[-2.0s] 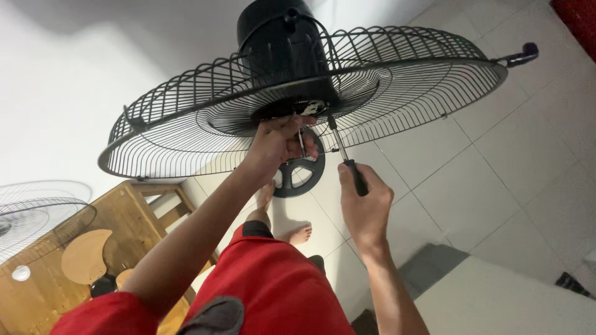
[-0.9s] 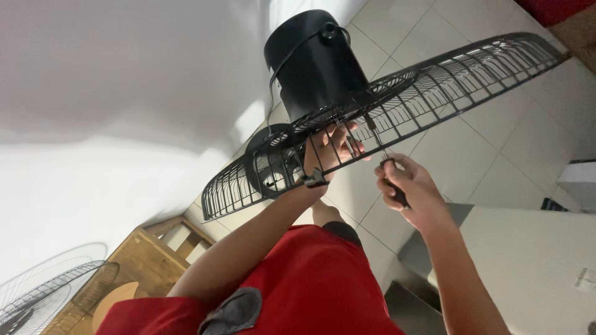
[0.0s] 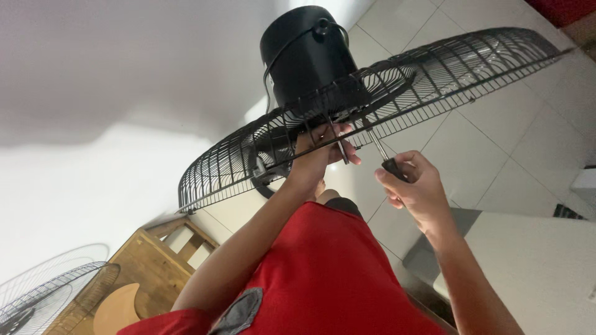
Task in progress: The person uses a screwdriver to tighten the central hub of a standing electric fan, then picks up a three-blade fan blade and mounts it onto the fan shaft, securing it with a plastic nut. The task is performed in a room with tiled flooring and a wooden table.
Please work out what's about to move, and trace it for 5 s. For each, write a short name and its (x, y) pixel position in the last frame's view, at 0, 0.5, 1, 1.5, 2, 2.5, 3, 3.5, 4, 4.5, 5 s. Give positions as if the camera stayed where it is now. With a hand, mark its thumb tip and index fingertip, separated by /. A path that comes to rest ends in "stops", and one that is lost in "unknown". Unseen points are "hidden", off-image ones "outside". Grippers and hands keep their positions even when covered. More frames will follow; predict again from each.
black-handled screwdriver: (386, 157) (387, 159) (385, 161) (379, 156) (381, 158) (379, 159) (345, 182) (332, 176) (334, 180) stops
left hand: (335, 127)/(346, 131) (335, 129)/(345, 133) (330, 130)/(343, 136) (322, 128)/(338, 129) (324, 129)/(338, 130) (329, 129)/(343, 129) (295, 149)/(306, 145) (289, 150)/(297, 143) stops
right hand: (380, 169)/(388, 166) (392, 157)/(383, 170) (381, 174)/(400, 160) (376, 163)/(378, 169) (379, 168)/(384, 171) (377, 164)/(374, 174) (348, 197)/(342, 201) (336, 189)/(330, 193) (338, 192)/(333, 196) (339, 194)/(332, 194) (332, 194)/(330, 189)

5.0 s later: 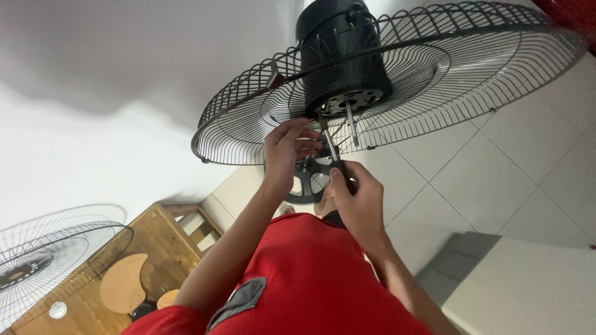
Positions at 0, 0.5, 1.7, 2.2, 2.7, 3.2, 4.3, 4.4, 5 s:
black-handled screwdriver: (335, 159) (331, 161) (333, 152) (334, 155) (315, 188) (269, 284) (138, 258) (127, 256) (178, 293)
left hand: (298, 126)/(308, 121) (298, 126)/(310, 122) (294, 131)/(306, 127) (291, 135)/(302, 130) (260, 194)/(263, 188) outside outside outside outside/(172, 329)
right hand: (334, 171)/(333, 168) (324, 180)/(327, 175) (338, 161)/(331, 165) (339, 160)/(330, 165) (318, 190)/(313, 195) (274, 286)/(277, 290) (144, 266)/(149, 256) (135, 265)/(138, 256) (169, 311)/(171, 313)

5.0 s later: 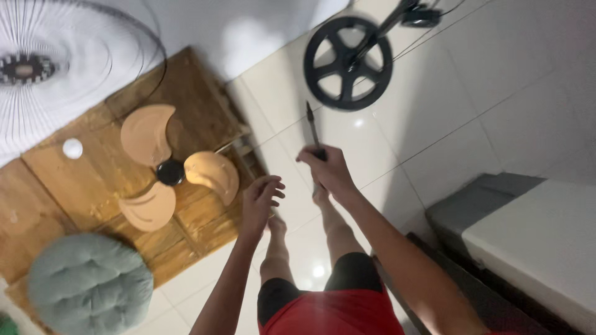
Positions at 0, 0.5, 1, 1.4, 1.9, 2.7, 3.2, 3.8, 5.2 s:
black-handled screwdriver: (318, 145) (414, 182) (448, 176) (467, 149) (467, 145) (454, 147) (450, 150) (448, 149) (462, 130)
left hand: (274, 183)/(282, 179) (383, 184)/(384, 181) (418, 169)/(419, 169) (438, 143)/(440, 145) (426, 101)/(433, 102) (428, 92)/(436, 98) (429, 92)/(437, 97) (436, 90)/(442, 96) (455, 86)/(460, 91)
right hand: (303, 156)/(300, 161) (391, 179)/(383, 179) (430, 166)/(418, 162) (450, 142)/(439, 139) (448, 147)/(443, 148) (440, 156)/(435, 156) (438, 155)/(432, 156) (435, 154)/(429, 151) (456, 140)/(463, 126)

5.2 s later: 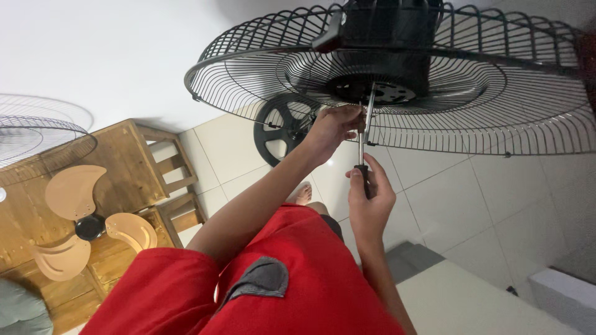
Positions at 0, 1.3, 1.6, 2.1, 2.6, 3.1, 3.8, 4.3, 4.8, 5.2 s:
black-handled screwdriver: (361, 160) (364, 172) (366, 165) (354, 156) (355, 158) (354, 152) (354, 154) (353, 147) (346, 150) (341, 150)
left hand: (355, 106)/(361, 111) (364, 124)/(365, 132) (355, 121)/(362, 119) (356, 105)/(365, 110) (355, 114)/(367, 121) (363, 131)/(366, 140) (359, 146)/(366, 157) (358, 133)/(366, 148) (353, 95)/(365, 105) (350, 99)/(356, 105)
right hand: (355, 172)/(363, 154) (367, 184)/(360, 182) (361, 175)/(367, 174) (362, 167)/(344, 169) (360, 170)/(347, 168) (349, 170)/(346, 168) (360, 171)/(346, 171) (352, 168)/(338, 166) (348, 169)/(334, 165) (346, 166)/(331, 163)

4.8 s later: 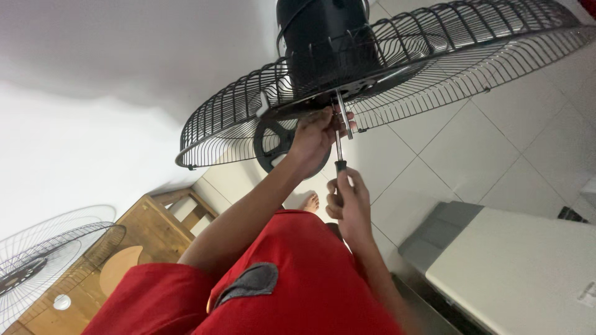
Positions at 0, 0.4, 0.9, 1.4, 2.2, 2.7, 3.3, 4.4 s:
left hand: (325, 108)/(340, 112) (325, 111)/(332, 115) (332, 114)/(339, 118) (329, 110)/(333, 117) (327, 111)/(333, 114) (330, 112)/(335, 115) (328, 112)/(333, 111) (320, 105)/(325, 110)
right hand: (349, 176)/(334, 177) (345, 175)/(331, 177) (345, 176)/(342, 175) (343, 168)/(343, 167) (346, 175)/(333, 169) (356, 173)/(342, 177) (337, 174)/(337, 170) (344, 165)/(344, 165)

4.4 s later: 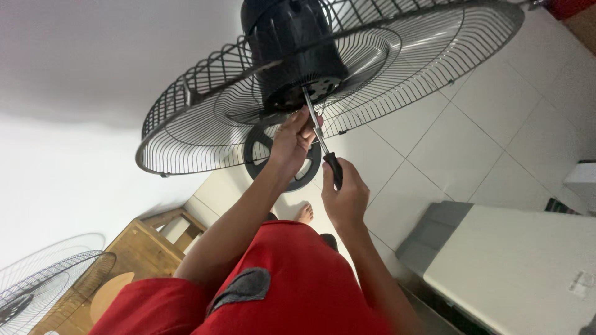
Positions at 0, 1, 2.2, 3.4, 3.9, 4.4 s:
right hand: (331, 164)/(331, 164) (325, 168)/(332, 161) (334, 159)/(326, 173) (320, 167)/(331, 166) (321, 171)/(325, 167) (338, 160)/(324, 166)

